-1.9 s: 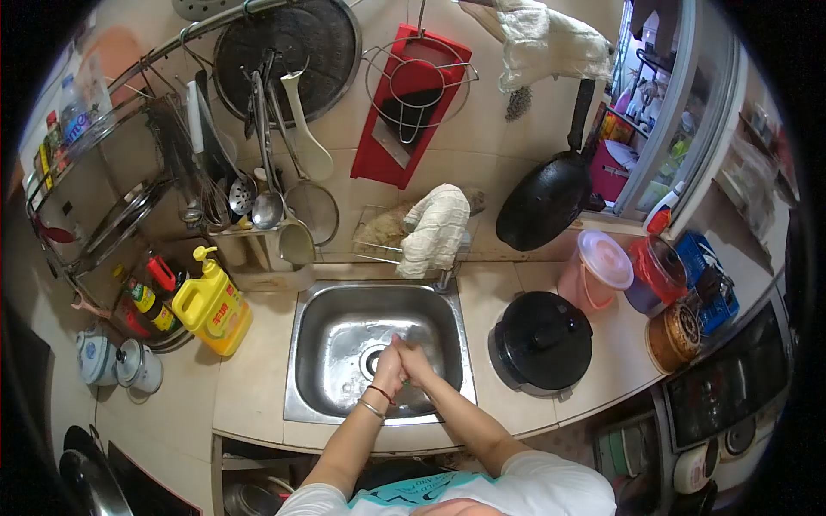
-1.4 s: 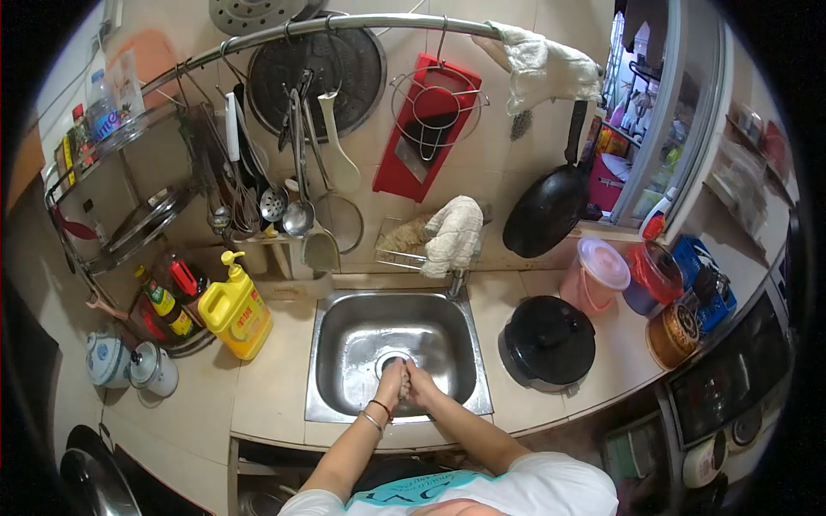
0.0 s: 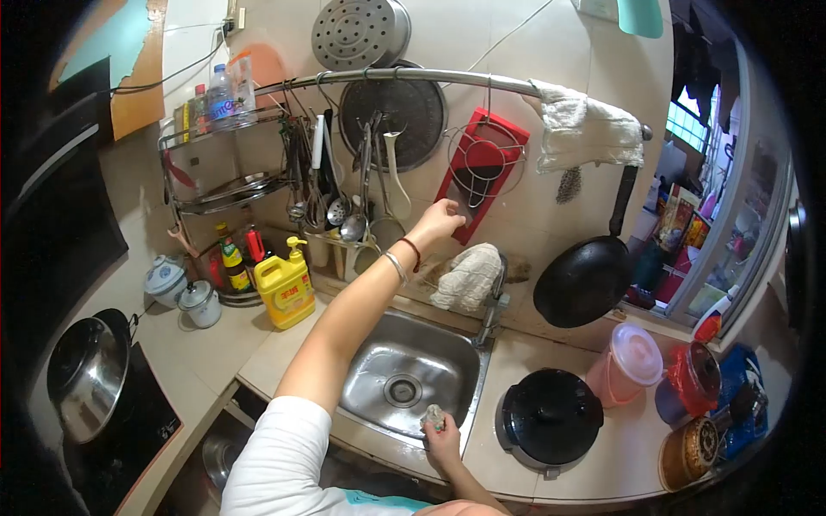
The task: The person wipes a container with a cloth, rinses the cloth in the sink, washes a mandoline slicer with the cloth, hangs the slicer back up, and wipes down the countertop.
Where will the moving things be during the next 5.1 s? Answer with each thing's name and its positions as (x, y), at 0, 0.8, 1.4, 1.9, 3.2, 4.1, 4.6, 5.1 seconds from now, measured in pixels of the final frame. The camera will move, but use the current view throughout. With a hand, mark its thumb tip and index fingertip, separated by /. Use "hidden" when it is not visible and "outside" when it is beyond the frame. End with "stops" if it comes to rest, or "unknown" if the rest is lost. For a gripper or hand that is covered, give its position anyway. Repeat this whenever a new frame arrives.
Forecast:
red mandoline slicer: (480, 174) (480, 174) (480, 179) (480, 179) (365, 360) (384, 383) (387, 387) (379, 388)
small off-white cloth: (434, 417) (438, 415) (440, 414) (440, 415) (433, 401) (450, 393) (456, 391) (410, 361)
round wire steamer rack: (485, 159) (518, 162) (507, 178) stops
left hand: (462, 219)/(454, 206) (494, 156)/(480, 132) (466, 155)/(479, 136) (471, 154)/(465, 150) (326, 343)/(332, 337) (304, 356)/(333, 360) (322, 372)/(340, 374) (336, 384)/(349, 379)
right hand: (426, 423)/(432, 415) (430, 422)/(437, 412) (431, 420)/(439, 411) (431, 420)/(439, 411) (443, 397)/(434, 387) (442, 395)/(442, 384) (447, 389)/(449, 384) (407, 372)/(415, 354)

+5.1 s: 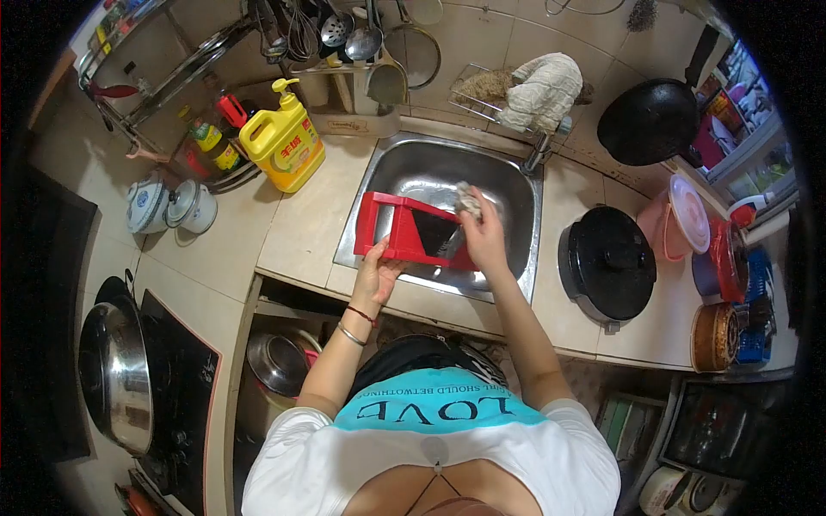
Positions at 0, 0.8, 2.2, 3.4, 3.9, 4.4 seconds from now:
red mandoline slicer: (423, 233) (408, 243) (425, 242) stops
small off-white cloth: (467, 200) (401, 198) (404, 270) (408, 269) (395, 280) (436, 250)
left hand: (379, 244)/(391, 233) (391, 256)/(394, 247) (377, 245)/(387, 237) (391, 250)/(390, 242) stops
right hand: (465, 214)/(472, 190) (412, 215)/(401, 194) (409, 276)/(403, 271) (413, 284)/(408, 263) (396, 289)/(393, 277) (427, 256)/(424, 250)

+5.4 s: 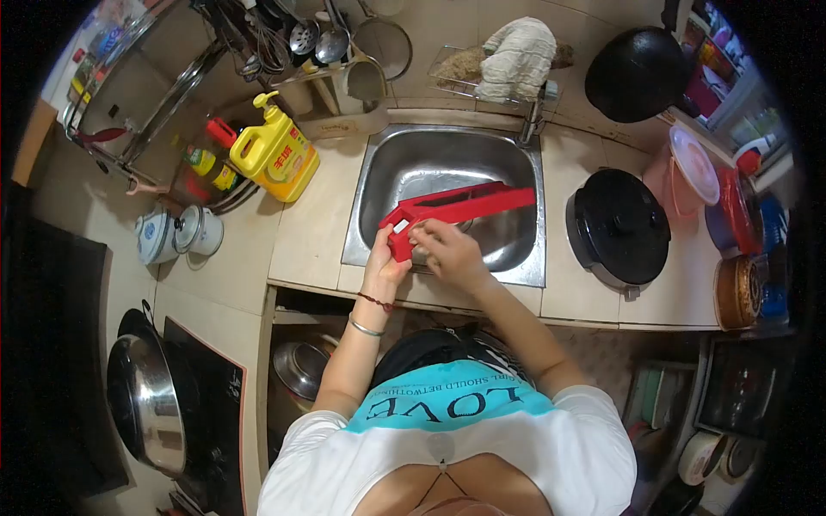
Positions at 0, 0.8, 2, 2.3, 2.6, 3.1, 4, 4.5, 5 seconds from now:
red mandoline slicer: (454, 209) (439, 202) (440, 208) (434, 213) (430, 213) (438, 217) (453, 198) (438, 185) (439, 202)
small off-white cloth: (419, 241) (501, 186) (538, 197) (629, 303) (627, 399) (550, 199) (449, 223) (437, 217) (473, 222)
left hand: (389, 222)/(402, 218) (378, 231)/(390, 223) (369, 242)/(382, 235) (368, 245)/(376, 251) (364, 249)/(375, 245) (406, 261)/(400, 235) (423, 265)/(424, 251) (423, 256)/(423, 239) (424, 274)/(422, 270)
right hand: (430, 253)/(418, 234) (497, 187)/(498, 170) (526, 190)/(526, 192) (565, 362)/(617, 290) outside/(618, 424) (548, 206)/(552, 193) (448, 235)/(444, 228) (435, 235)/(436, 229) (465, 202)/(463, 207)

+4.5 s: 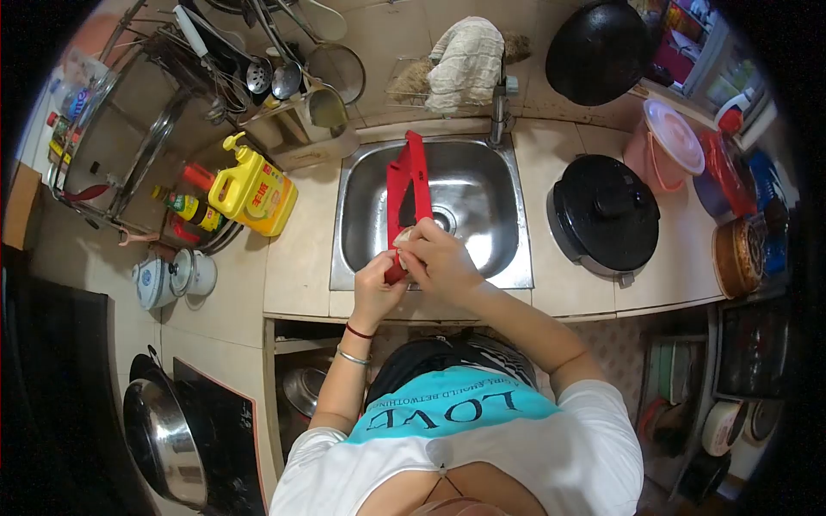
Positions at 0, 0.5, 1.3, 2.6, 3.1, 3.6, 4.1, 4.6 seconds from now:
red mandoline slicer: (408, 204) (412, 220) (424, 234) (422, 253) (432, 241) (432, 239) (428, 241) (421, 243)
small off-white cloth: (405, 239) (450, 234) (455, 260) (457, 208) (383, 273) (377, 256) (363, 277) (351, 273)
left hand: (402, 276)/(400, 259) (404, 294)/(401, 291) (385, 289)/(383, 268) (378, 283)/(380, 272) (378, 284)/(376, 270) (378, 285)/(376, 269) (379, 285)/(375, 262) (377, 282)/(370, 263)
right hand: (406, 257)/(406, 251) (438, 215)/(439, 220) (450, 244)/(451, 243) (457, 205)/(452, 200) (390, 277)/(387, 268) (385, 259)/(385, 255) (373, 278)/(366, 277) (363, 273)/(354, 268)

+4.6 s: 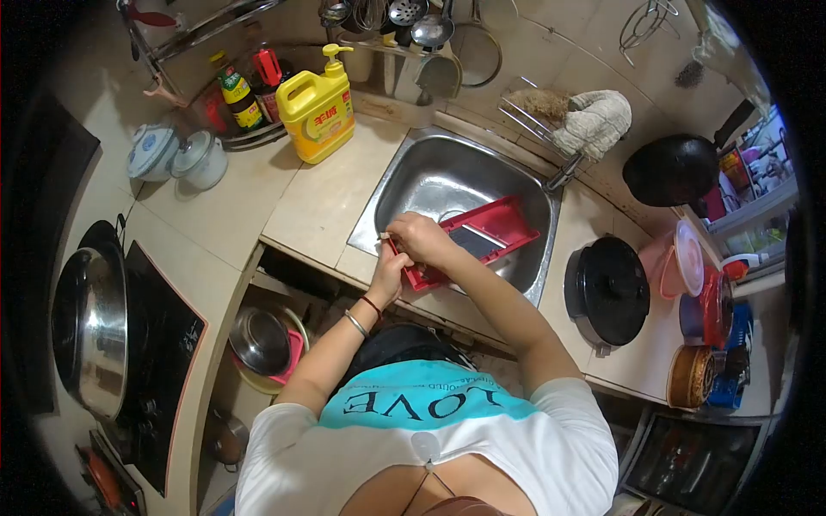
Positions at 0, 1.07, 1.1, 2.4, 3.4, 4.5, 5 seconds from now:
red mandoline slicer: (466, 241) (468, 260) (468, 261) (468, 257) (463, 249) (459, 259) (458, 258)
small off-white cloth: (385, 237) (391, 224) (391, 223) (393, 218) (390, 223) (401, 229) (423, 206)
left hand: (408, 258)/(407, 237) (401, 241)/(408, 238) (400, 240)/(408, 238) stops
right hand: (396, 242)/(390, 234) (396, 230)/(400, 225) (395, 230)/(401, 224) (393, 220)/(395, 218) (391, 224)/(399, 222) (398, 224)/(402, 225) (420, 185)/(421, 193)

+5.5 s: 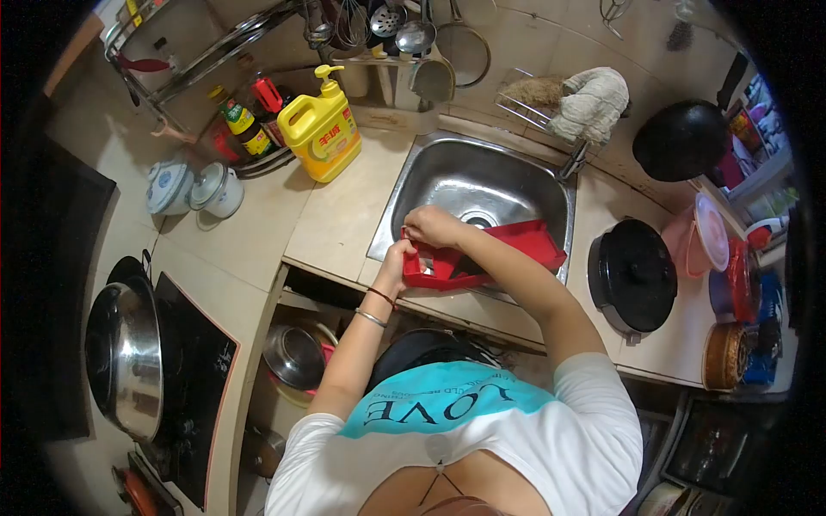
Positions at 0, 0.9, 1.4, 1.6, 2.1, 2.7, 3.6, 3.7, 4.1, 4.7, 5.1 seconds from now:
red mandoline slicer: (478, 258) (473, 244) (471, 228) (476, 230) (471, 226) (472, 225) (464, 214) (466, 214) (457, 211) (469, 222) (474, 228)
small off-white cloth: (407, 232) (445, 218) (444, 275) (441, 277) (433, 279) (430, 283) (416, 256) (398, 265) (408, 274) (447, 265) (485, 252)
left hand: (412, 248)/(419, 246) (402, 230)/(415, 232) (422, 244)/(414, 221) (426, 249)/(417, 225) (411, 248)/(405, 226) (398, 238)/(402, 224) (384, 237)/(398, 228) (381, 239)/(398, 229) (374, 236)/(394, 228) (387, 236)/(402, 229) (405, 241)/(405, 227)
right hand: (408, 231)/(410, 229) (438, 199)/(438, 204) (445, 275)/(443, 269) (430, 296)/(427, 286) (437, 287)/(435, 278) (421, 267)/(420, 264) (416, 242)/(413, 236) (397, 255)/(395, 245) (415, 287)/(413, 275) (456, 276)/(451, 269) (499, 268)/(492, 254)

